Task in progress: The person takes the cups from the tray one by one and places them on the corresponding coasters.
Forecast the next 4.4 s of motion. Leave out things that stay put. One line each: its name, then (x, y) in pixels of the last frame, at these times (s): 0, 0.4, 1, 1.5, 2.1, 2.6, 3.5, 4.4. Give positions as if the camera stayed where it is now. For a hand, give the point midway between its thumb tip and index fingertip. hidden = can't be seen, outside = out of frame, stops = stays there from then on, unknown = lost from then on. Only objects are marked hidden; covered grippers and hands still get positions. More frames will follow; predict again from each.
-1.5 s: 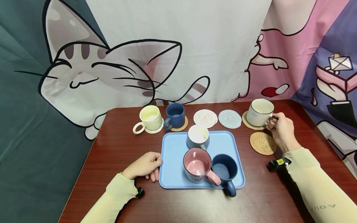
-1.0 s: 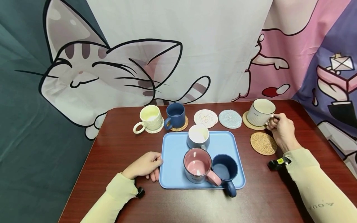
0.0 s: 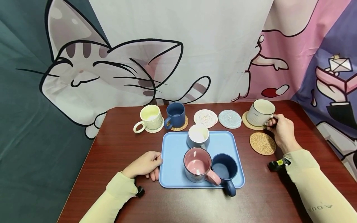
right hand: (274, 118) (274, 117) (282, 118) (285, 129) (261, 161) (238, 185) (230, 193) (236, 189)

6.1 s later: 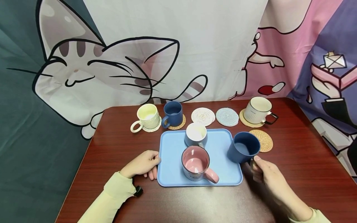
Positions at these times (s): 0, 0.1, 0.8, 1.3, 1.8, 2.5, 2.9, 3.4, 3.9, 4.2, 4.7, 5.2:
large dark blue mug: (244, 147) (247, 145) (267, 134) stops
right hand: (260, 165) (262, 162) (279, 148) (279, 147) (277, 146) (276, 146) (284, 144) (279, 148) (237, 165) (220, 174) (215, 177) (210, 180)

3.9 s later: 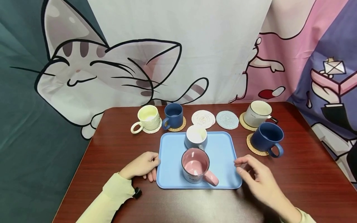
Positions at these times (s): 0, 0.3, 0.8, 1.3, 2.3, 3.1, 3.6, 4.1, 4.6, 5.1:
pink patterned mug: (195, 165) (195, 165) (195, 165) (195, 165) (196, 166) (213, 167) (225, 150) (227, 132) (232, 118) (233, 113)
right hand: (237, 167) (220, 176) (215, 179) (209, 183) (214, 183) (235, 183) (246, 165) (246, 144) (245, 128) (244, 120)

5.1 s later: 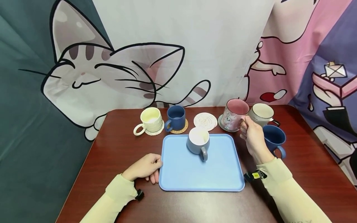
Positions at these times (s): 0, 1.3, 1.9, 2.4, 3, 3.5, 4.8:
right hand: (246, 122) (244, 120) (242, 118) (243, 120) (245, 121) (235, 131) (201, 154)

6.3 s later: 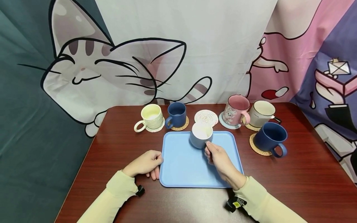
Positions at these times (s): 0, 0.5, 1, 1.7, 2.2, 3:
gray mug with white interior: (201, 135) (208, 123) (209, 114) stops
right hand: (207, 148) (214, 136) (215, 125) (213, 121) (212, 121) unknown

